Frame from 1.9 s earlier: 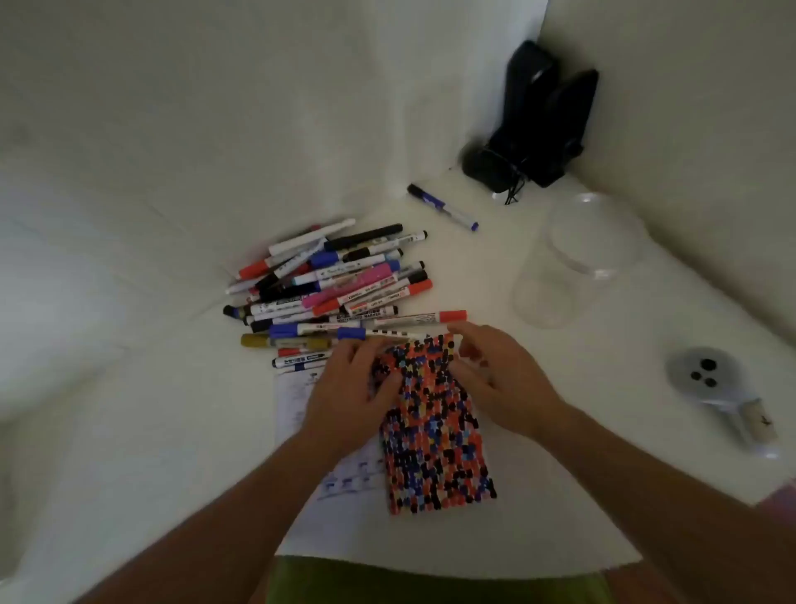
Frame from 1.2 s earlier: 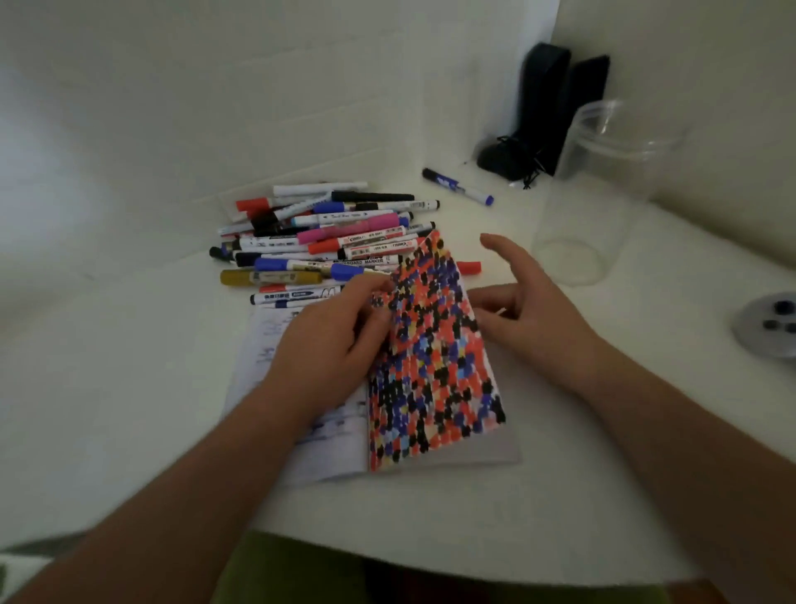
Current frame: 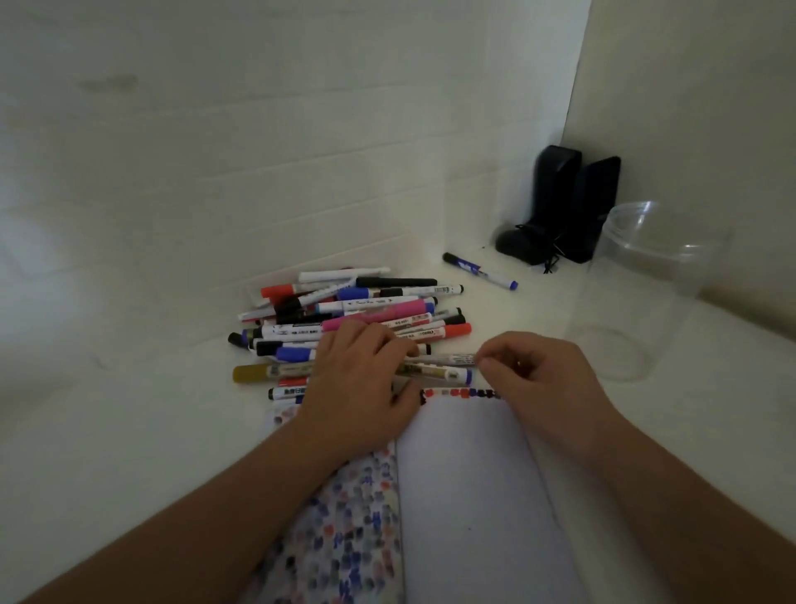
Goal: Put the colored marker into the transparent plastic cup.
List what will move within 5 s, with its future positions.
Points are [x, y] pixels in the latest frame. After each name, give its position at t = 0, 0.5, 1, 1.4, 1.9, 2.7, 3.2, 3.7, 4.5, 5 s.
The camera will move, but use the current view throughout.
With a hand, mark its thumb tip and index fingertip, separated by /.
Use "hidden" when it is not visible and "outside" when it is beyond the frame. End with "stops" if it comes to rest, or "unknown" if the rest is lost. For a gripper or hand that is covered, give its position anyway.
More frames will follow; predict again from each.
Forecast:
blue-capped marker with gold label: [425, 370] [451, 372] [459, 379] [463, 389] [466, 402] [551, 322] [487, 355] [484, 363] stops
left hand: [416, 380]/[410, 356] [426, 374]/[429, 357] [435, 392]/[427, 366] [426, 395]/[428, 371] [432, 413]/[428, 395] [393, 381]/[424, 386] [425, 431]/[425, 385] stops
right hand: [483, 364]/[473, 369] [455, 382]/[444, 355] [443, 385]/[442, 363] [435, 391]/[436, 376] [423, 404]/[421, 392] [516, 360]/[509, 310] [440, 376]/[462, 374] stops

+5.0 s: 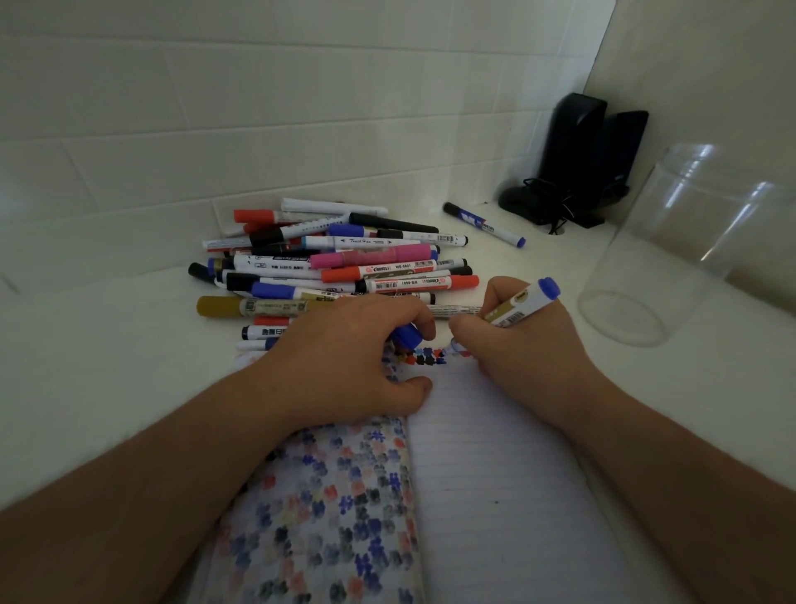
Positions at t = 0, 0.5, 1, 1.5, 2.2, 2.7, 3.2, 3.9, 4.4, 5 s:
blue-capped marker with gold label: [504, 315] [505, 314] [502, 316] [558, 289] [492, 300] [455, 273] outside [662, 283] [654, 270] [654, 270]
white marker with black cap: [270, 331] [270, 331] [270, 331] [270, 331] [270, 331] [270, 331] [270, 331] [405, 303] [416, 267] [505, 300]
left hand: [432, 386]/[436, 330] [433, 386]/[437, 329] [434, 386]/[436, 331] [412, 296]/[430, 279] [436, 315]/[439, 303] [402, 275]/[420, 260] [393, 321]/[396, 303] [398, 279]/[406, 276] [382, 231]/[377, 215] [453, 317]/[470, 313]
right hand: [454, 320]/[486, 327] [459, 320]/[489, 325] [456, 333]/[484, 333] [505, 276]/[518, 282] [497, 275]/[507, 296] [490, 264]/[448, 265] outside [733, 149]/[720, 203] [453, 309]/[434, 264] [493, 287]/[491, 302]

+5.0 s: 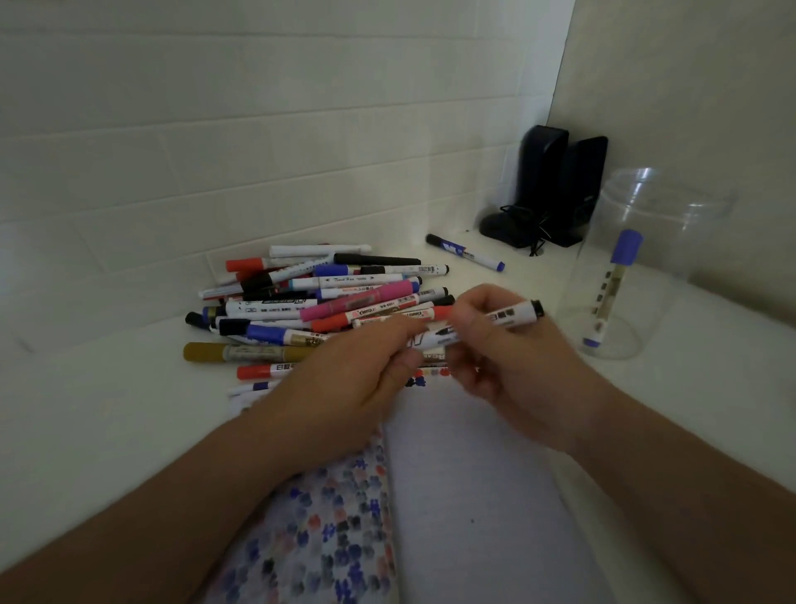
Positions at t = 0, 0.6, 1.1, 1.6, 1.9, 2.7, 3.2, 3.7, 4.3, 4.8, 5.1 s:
white marker with black cap: [466, 328] [525, 309] [494, 332] [492, 336] [497, 335] [492, 339] [493, 336] [531, 318] [486, 333] [478, 331] [478, 332]
left hand: [420, 347]/[439, 342] [439, 375]/[428, 327] [438, 408]/[417, 365] [437, 408]/[417, 365] [436, 406]/[416, 365] [438, 407]/[417, 364] [437, 408]/[415, 365] [403, 356]/[398, 340] [416, 359]/[413, 337] [415, 360]/[418, 345] [411, 358]/[419, 347]
right hand: [449, 318]/[453, 331] [468, 294]/[475, 310] [441, 356]/[465, 361] [442, 357]/[469, 361] [446, 356]/[471, 361] [441, 358]/[467, 362] [446, 358]/[471, 362] [458, 318]/[485, 324] [499, 322]/[472, 330] [474, 300]/[480, 335] [475, 300]/[480, 334]

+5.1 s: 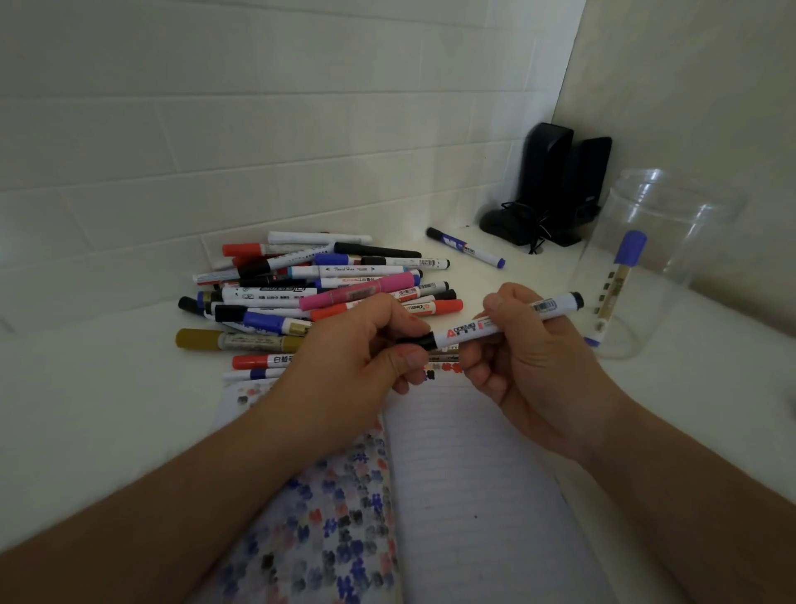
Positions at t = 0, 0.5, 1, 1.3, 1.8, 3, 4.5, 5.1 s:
white marker with black cap: [485, 326] [569, 228] [743, 68] [719, 155] [643, 258] [607, 290] stops
red whiteboard marker: [445, 355] [445, 355] [445, 355] [465, 331] [478, 324] [477, 322] [507, 336] [499, 338]
left hand: [416, 351]/[426, 340] [405, 328]/[407, 302] [424, 349]/[411, 337] [417, 330]/[405, 322] [413, 319]/[414, 321] [444, 345]/[454, 308] [447, 420]/[423, 368] [445, 420]/[424, 367]
right hand: [483, 295]/[489, 328] [512, 277]/[506, 275] outside outside [673, 179]/[676, 186] [445, 328]/[469, 323] [462, 348]/[481, 356] [456, 355]/[477, 360]

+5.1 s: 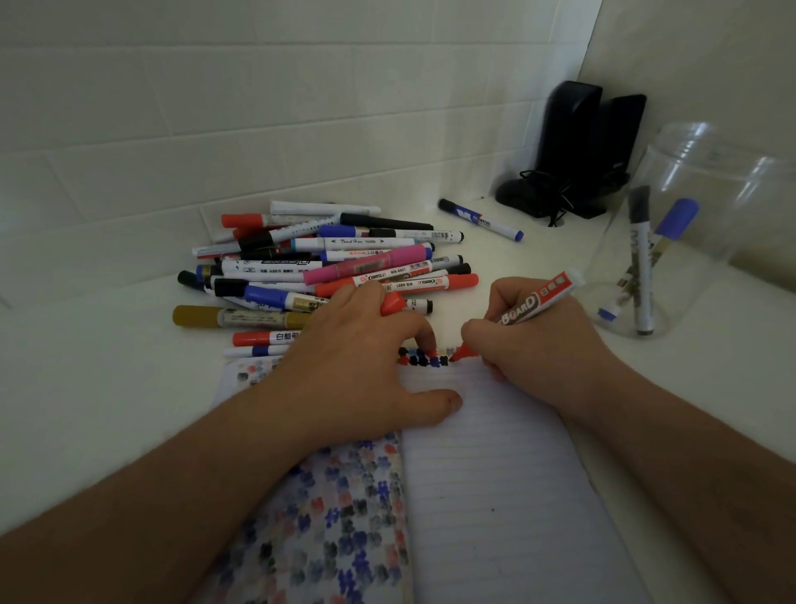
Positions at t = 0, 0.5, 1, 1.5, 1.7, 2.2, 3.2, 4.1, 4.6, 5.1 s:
red whiteboard marker: [520, 313] [519, 314] [522, 313] [523, 312] [522, 313] [551, 279] [484, 290] [726, 189] [669, 264] [669, 264]
thin white marker with blue band: [267, 350] [267, 350] [267, 350] [267, 350] [267, 350] [267, 350] [267, 350] [267, 350] [359, 327] [367, 307]
left hand: [460, 401]/[437, 345] [459, 402]/[437, 346] [461, 402]/[439, 345] [461, 402]/[438, 343] [460, 400]/[438, 344] [408, 304]/[406, 280] [425, 300]/[425, 308] [403, 326]/[412, 312] [369, 333]/[376, 303] [359, 324]/[364, 313]
right hand: [471, 332]/[495, 337] [471, 334]/[495, 339] [470, 332]/[492, 337] [475, 330]/[501, 334] [474, 334]/[503, 337] [516, 259]/[509, 274] [488, 272]/[491, 292] [740, 116]/[765, 79] [701, 146]/[706, 148] [341, 496]/[330, 430]

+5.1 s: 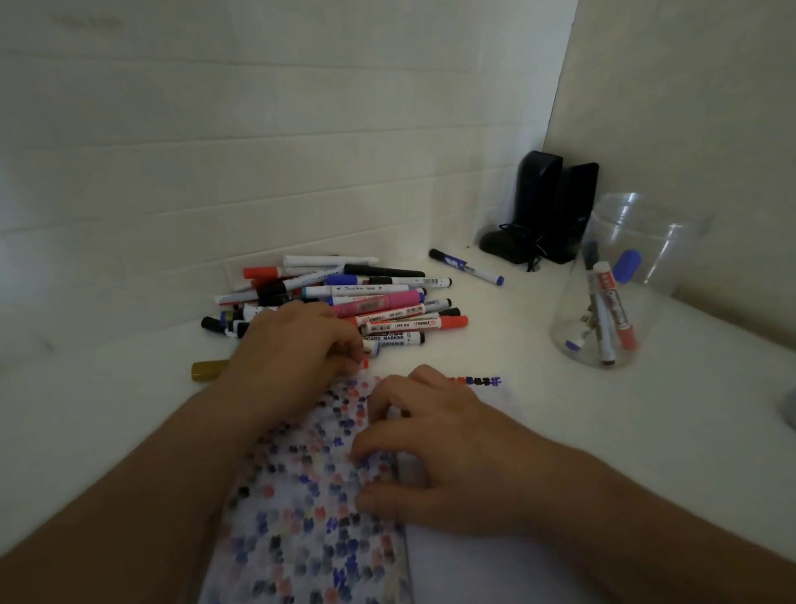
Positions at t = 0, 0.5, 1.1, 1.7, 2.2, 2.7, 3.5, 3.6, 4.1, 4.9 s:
thin white marker with blue band: [368, 345] [374, 312] [487, 354] [552, 314] [507, 343] [504, 347] [509, 348] [513, 347] [515, 347] [533, 338]
left hand: [363, 360]/[367, 350] [389, 307]/[377, 312] [443, 378]/[438, 359] [409, 362]/[406, 387] [438, 417]/[424, 400] [437, 415]/[425, 400] [437, 414]/[423, 401] [436, 415]/[423, 400] [437, 415]/[424, 401] [432, 377]/[434, 358]
right hand: [352, 500]/[341, 449] [353, 473]/[343, 424] [463, 338]/[477, 356] [519, 297]/[538, 309] [470, 357]/[486, 365] [466, 363]/[484, 366] [468, 364]/[488, 366] [472, 362]/[492, 365] [474, 361]/[493, 367] [479, 332]/[502, 346]

